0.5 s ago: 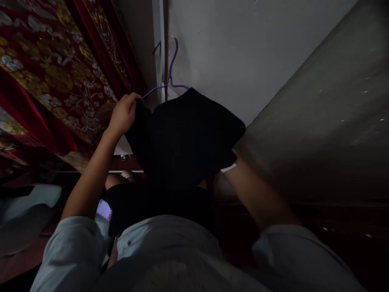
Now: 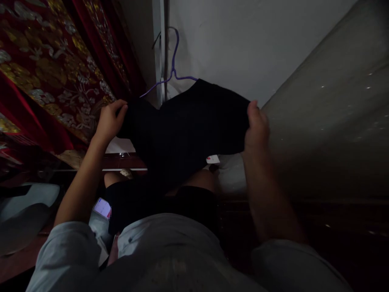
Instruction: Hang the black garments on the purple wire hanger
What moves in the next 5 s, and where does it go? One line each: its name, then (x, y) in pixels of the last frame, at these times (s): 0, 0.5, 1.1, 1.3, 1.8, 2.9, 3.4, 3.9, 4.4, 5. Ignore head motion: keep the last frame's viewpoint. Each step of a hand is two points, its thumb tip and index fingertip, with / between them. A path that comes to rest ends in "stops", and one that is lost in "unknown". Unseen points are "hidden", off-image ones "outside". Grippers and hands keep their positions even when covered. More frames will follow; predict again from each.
black garment: (181, 134) (170, 148) (154, 164) (162, 151) (176, 138) (165, 124) (155, 128) (157, 126) (155, 128) (153, 130)
purple wire hanger: (174, 76) (144, 99) (131, 132) (133, 103) (162, 75) (159, 79) stops
left hand: (129, 104)/(131, 107) (130, 87)/(150, 79) (134, 134)/(129, 142) (133, 102)/(131, 105) (158, 81)/(159, 74) (171, 158)/(171, 150) (170, 163)/(170, 160) (170, 164)/(169, 160) (165, 165)/(165, 160) (163, 160)/(164, 160)
right hand: (255, 101)/(230, 102) (184, 165)/(179, 144) (187, 133)/(179, 143) (204, 109)/(194, 113) (235, 96)/(221, 98) (194, 152)/(194, 149) (170, 162)/(174, 160) (171, 162)/(170, 165) (169, 165)/(169, 170) (165, 91)/(162, 100)

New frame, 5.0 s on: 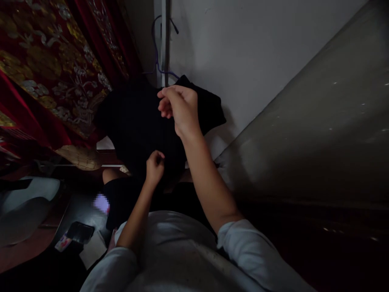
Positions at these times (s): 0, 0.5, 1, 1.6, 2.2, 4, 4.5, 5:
black garment: (152, 126) (160, 137) (154, 126) (157, 165) (170, 150) (169, 125) (179, 129) (169, 125)
left hand: (162, 157)/(164, 157) (162, 89)/(163, 90) (120, 137)/(127, 138) (148, 143)/(150, 143) (157, 154)/(157, 155) (131, 96)/(134, 91) (138, 86)/(136, 79) (130, 90)/(126, 96)
right hand: (165, 85)/(161, 94) (165, 96)/(167, 106) (158, 145)/(157, 149) (169, 151)/(171, 148) (169, 113)/(164, 114) (218, 95)/(220, 96) unknown

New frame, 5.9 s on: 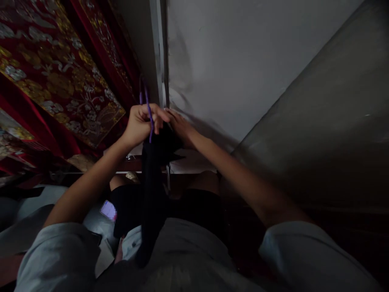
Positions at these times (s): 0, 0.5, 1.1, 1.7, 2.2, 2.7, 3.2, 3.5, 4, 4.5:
black garment: (158, 166) (162, 166) (157, 121) (157, 131) (160, 128) (162, 128) (168, 126) (167, 126) (160, 127) (158, 124)
purple wire hanger: (151, 126) (159, 126) (174, 54) (169, 83) stops
left hand: (168, 117)/(164, 120) (170, 129)/(168, 109) (103, 119)/(122, 120) (137, 149)/(136, 148) (173, 164)/(173, 160) (174, 166)/(178, 166) (176, 166)/(179, 169) (172, 166)/(174, 168) (169, 166)/(171, 168) (169, 142)/(164, 131)
right hand: (166, 138)/(161, 118) (194, 124)/(192, 121) (209, 98)/(218, 85) (166, 148)/(166, 152) (172, 161)/(172, 160) (173, 161)/(176, 165) (176, 163)/(178, 164) (174, 166)/(175, 170) (174, 153)/(172, 159) (175, 103)/(171, 116)

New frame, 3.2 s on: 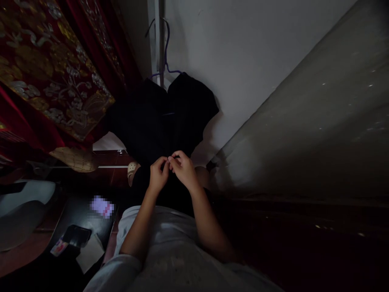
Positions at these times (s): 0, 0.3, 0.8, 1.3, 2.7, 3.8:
black garment: (161, 120) (161, 120) (153, 121) (151, 117) (166, 124) (168, 163)
left hand: (169, 161)/(172, 165) (165, 161)/(167, 163) (161, 162)/(164, 164) (162, 137)/(157, 125) (118, 135)/(127, 143) (153, 147)/(165, 145)
right hand: (169, 158)/(170, 159) (166, 161)/(168, 166) (167, 148)/(164, 154) (170, 95)/(164, 109) (161, 141)/(161, 149) (164, 145)/(167, 148)

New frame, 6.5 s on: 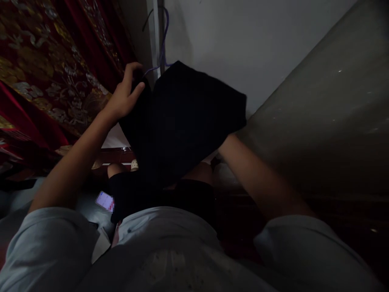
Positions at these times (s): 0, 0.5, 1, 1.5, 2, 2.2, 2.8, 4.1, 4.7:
black garment: (179, 123) (178, 111) (174, 112) (133, 163) (152, 134) (162, 108) (167, 122) (153, 117) (149, 118)
purple wire hanger: (163, 63) (164, 45) (166, 38) (119, 129) (115, 88) (133, 34) (153, 69) stops
left hand: (145, 85)/(145, 71) (135, 75)/(135, 68) (131, 61)/(145, 66) (128, 138)/(136, 130) (119, 102)/(81, 51) (134, 112)/(122, 70) (154, 149)/(155, 141) (157, 156)/(158, 162) (154, 126)/(149, 116)

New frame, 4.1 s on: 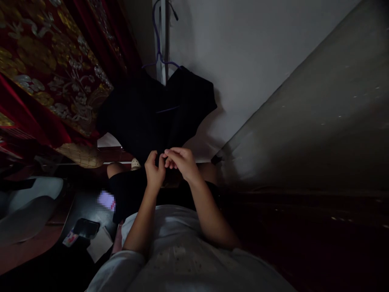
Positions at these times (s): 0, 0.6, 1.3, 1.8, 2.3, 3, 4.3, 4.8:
black garment: (157, 114) (155, 114) (156, 113) (169, 151) (161, 163) (172, 142) (171, 120) (186, 114)
left hand: (161, 154)/(161, 160) (159, 122)/(154, 112) unknown
right hand: (164, 149)/(163, 157) (159, 81)/(160, 100) (157, 131)/(158, 140) (185, 141)/(185, 146) (166, 150)/(160, 152) (180, 103)/(183, 104) (219, 86)/(223, 73) unknown

